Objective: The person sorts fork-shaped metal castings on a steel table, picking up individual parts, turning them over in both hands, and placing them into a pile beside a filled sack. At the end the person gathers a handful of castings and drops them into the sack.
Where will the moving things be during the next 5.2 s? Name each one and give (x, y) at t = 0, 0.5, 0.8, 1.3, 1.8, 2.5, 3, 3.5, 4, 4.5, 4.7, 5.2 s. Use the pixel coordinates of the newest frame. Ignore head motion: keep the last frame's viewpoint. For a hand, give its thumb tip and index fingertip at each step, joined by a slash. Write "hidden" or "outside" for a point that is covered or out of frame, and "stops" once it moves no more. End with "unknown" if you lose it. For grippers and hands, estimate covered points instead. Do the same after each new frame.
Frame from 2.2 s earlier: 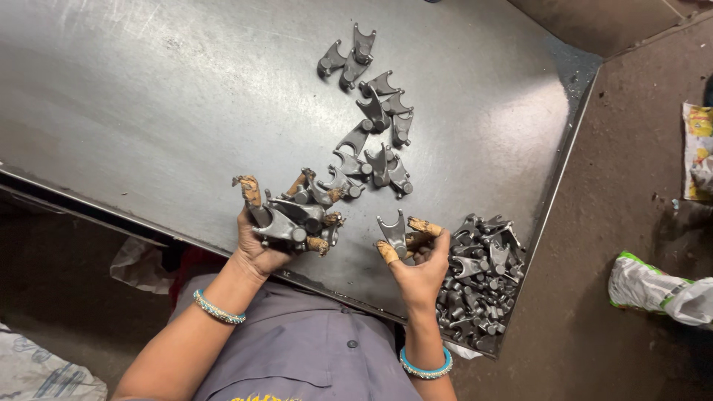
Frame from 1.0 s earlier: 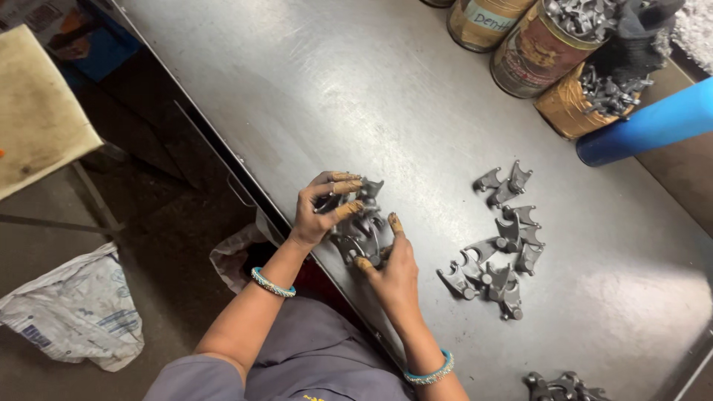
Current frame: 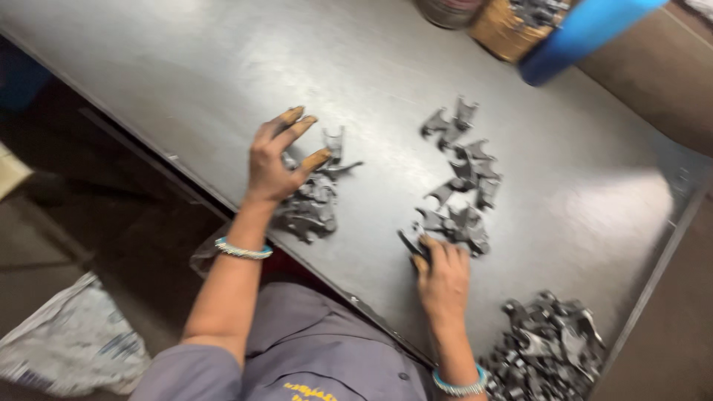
fork-shaped metal casting: (416, 244) (413, 259) (415, 265) (444, 275) (457, 282) (387, 245) (299, 187) hidden hidden hidden hidden hidden
fork-shaped metal casting: (435, 221) (435, 221) (435, 221) (435, 221) (435, 221) (435, 221) (423, 252) (432, 274) (429, 273) (402, 256) (366, 239) (331, 206)
fork-shaped metal casting: (462, 225) (462, 225) (462, 225) (462, 225) (462, 225) (462, 225) (462, 225) (462, 225) (462, 225) (445, 232) (429, 258) (434, 261)
left hand: (331, 151)/(316, 114) (283, 124)/(253, 94) (297, 134)/(270, 101) (361, 168)/(351, 155) (376, 188)/(365, 165) (395, 241)/(386, 234) (299, 185)/(299, 175) (426, 245)/(433, 243) (428, 257)/(425, 256) (399, 243)/(394, 244) (373, 234)/(361, 226) (334, 193)/(325, 178)
right hand: (416, 259)/(425, 238) (415, 278)/(428, 260) (409, 278)/(432, 263) (446, 287)/(453, 276) (480, 291)/(464, 283) (436, 256)/(453, 238) (419, 263)/(446, 238) (437, 289)/(454, 274) (442, 276)/(437, 268) (438, 245)/(446, 234) (429, 272)/(442, 258) (434, 275)/(461, 262)

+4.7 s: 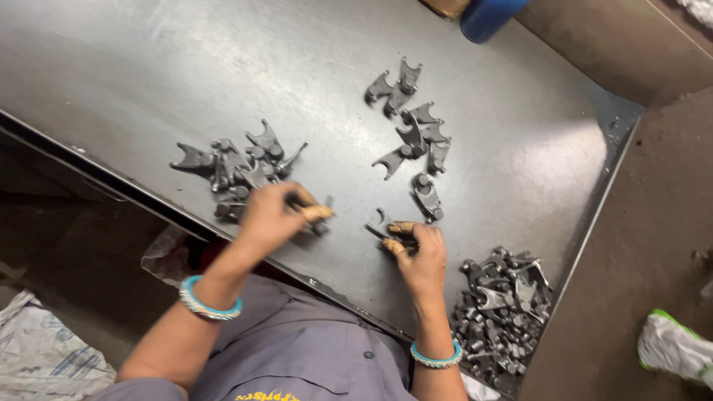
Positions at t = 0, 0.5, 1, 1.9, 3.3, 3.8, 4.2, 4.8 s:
fork-shaped metal casting: (317, 217) (276, 187) (284, 190) (284, 190) (284, 190) (284, 190) hidden hidden
fork-shaped metal casting: (384, 228) (390, 231) (400, 243) (304, 194) (266, 189) (266, 189) hidden hidden
fork-shaped metal casting: (429, 202) (429, 202) (429, 202) (400, 201) (390, 245) (389, 246) (291, 199) hidden
fork-shaped metal casting: (422, 184) (422, 184) (422, 184) (422, 184) (422, 184) (422, 184) (418, 214) (419, 243)
left hand: (326, 211)/(312, 204) (279, 172)/(266, 156) (389, 213)/(395, 217) (310, 185)/(303, 179) (386, 210)/(389, 215) (393, 232)/(386, 224) (297, 192)/(289, 184) (330, 188)/(303, 172)
right hand: (388, 243)/(399, 227) (393, 244)/(418, 229) (421, 251)/(413, 241) (390, 206)/(405, 192) (405, 257)/(403, 242) (410, 253)/(394, 245) (417, 226)/(433, 192) (426, 254)/(428, 241)

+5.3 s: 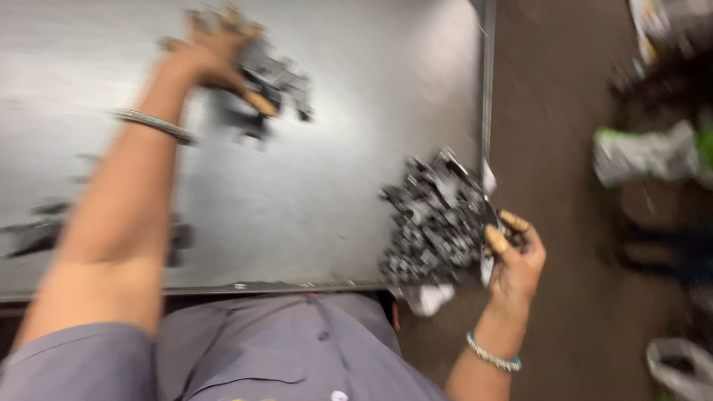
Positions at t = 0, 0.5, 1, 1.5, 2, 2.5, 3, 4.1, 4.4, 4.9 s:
fork-shaped metal casting: (247, 123) (247, 123) (272, 149) (339, 178) (347, 195) (318, 221) (147, 213) (155, 202) stops
fork-shaped metal casting: hidden hidden hidden (293, 166) (312, 176) (312, 176) (328, 195) (327, 218) (298, 218) (268, 227)
fork-shaped metal casting: (241, 65) (241, 65) (241, 65) (235, 115) (261, 138) stops
left hand: (271, 119)/(278, 14) (246, 139)/(273, 45) (271, 169)/(269, 76) (288, 178)/(282, 113) (298, 188)/(279, 150) (305, 198)/(306, 195) (149, 195)/(134, 195) (288, 200)/(297, 202) (286, 193)/(291, 202) (273, 215)/(270, 213)
right hand: (491, 229)/(506, 215) (511, 285)/(525, 286) (331, 143)/(337, 106) (335, 190)/(359, 167) (367, 197)/(358, 192) (337, 209)/(335, 207) (337, 195)/(348, 163) (347, 212)/(348, 199) (353, 201)/(339, 207) (325, 205)/(318, 205)

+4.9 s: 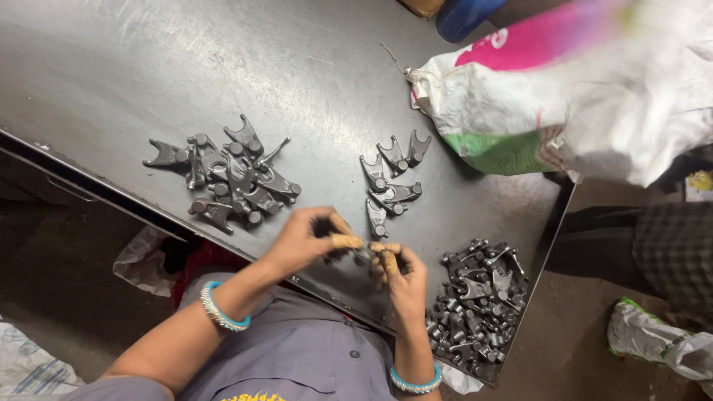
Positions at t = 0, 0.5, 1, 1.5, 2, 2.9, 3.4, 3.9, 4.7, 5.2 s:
fork-shaped metal casting: (359, 247) (265, 177) hidden hidden hidden hidden hidden hidden hidden hidden
fork-shaped metal casting: (402, 193) (410, 203) (417, 250) (403, 254) (290, 190) hidden hidden hidden hidden hidden
fork-shaped metal casting: (387, 202) (387, 202) (387, 202) (387, 202) (388, 209) (400, 249) (393, 253) (366, 253) (277, 180) hidden
fork-shaped metal casting: (377, 218) (377, 218) (377, 218) (377, 218) (377, 218) (377, 218) (377, 218) (377, 218) (387, 231) (397, 243)
left hand: (358, 238)/(354, 235) (258, 177)/(252, 169) (368, 223)/(364, 203) (402, 247)/(405, 228) (293, 189)/(287, 177) (376, 244)/(385, 218) (378, 229)/(382, 221) (373, 240)/(370, 234) (276, 179)/(266, 168) (385, 237)/(390, 212)
right hand: (387, 248)/(380, 245) (411, 213)/(413, 200) (408, 260)/(431, 254) (420, 258)/(409, 253) (388, 234)/(394, 217) (419, 256)/(408, 248) (385, 272)/(416, 255) (371, 265)/(403, 243) (381, 246)/(415, 234) (411, 253)/(399, 244)

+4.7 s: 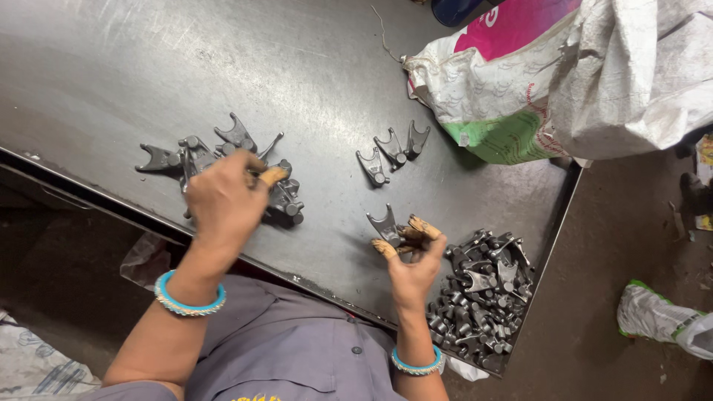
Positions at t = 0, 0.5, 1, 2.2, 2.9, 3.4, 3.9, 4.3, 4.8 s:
fork-shaped metal casting: (385, 226) (394, 238) (387, 242) hidden hidden hidden hidden hidden hidden
fork-shaped metal casting: (416, 140) (416, 140) (416, 140) (421, 150) (416, 228) (414, 254) (413, 259) (359, 258) (283, 256)
fork-shaped metal casting: (391, 148) (391, 148) (391, 148) (397, 161) (397, 222) (387, 222) (387, 222) (388, 218) (417, 254)
fork-shaped metal casting: (372, 167) (372, 167) (372, 167) hidden (376, 227) (368, 227) stops
left hand: (271, 177)/(259, 166) (384, 231)/(388, 205) (379, 229)/(377, 217) (371, 194)/(424, 147) (369, 252)/(385, 192) (367, 269)/(371, 237) (378, 273)/(376, 237) (378, 294)/(370, 245) (372, 285)/(371, 239)
right hand: (382, 240)/(416, 226) (412, 246)/(401, 237) (419, 252)/(396, 240) (526, 394)/outside (393, 242)/(411, 219) (404, 262)/(425, 255) (423, 262)/(421, 247) (382, 239)/(393, 218) (422, 260)/(433, 250)

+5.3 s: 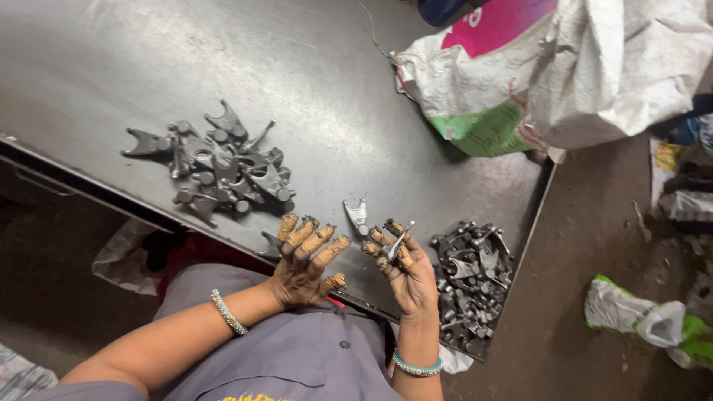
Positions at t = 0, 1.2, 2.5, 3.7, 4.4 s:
fork-shaped metal casting: (399, 242) (289, 215) (289, 215) (289, 215) hidden
fork-shaped metal casting: (358, 216) (383, 235) (380, 242) (373, 242) (260, 137)
left hand: (360, 275)/(359, 227) (353, 277)/(354, 237) (324, 234)/(321, 210) (362, 249)/(359, 233) (256, 136)/(256, 115)
right hand: (401, 245)/(394, 226) (375, 251)/(406, 237) (384, 255)/(389, 247) (367, 258)/(400, 239) (690, 140)/(706, 132)

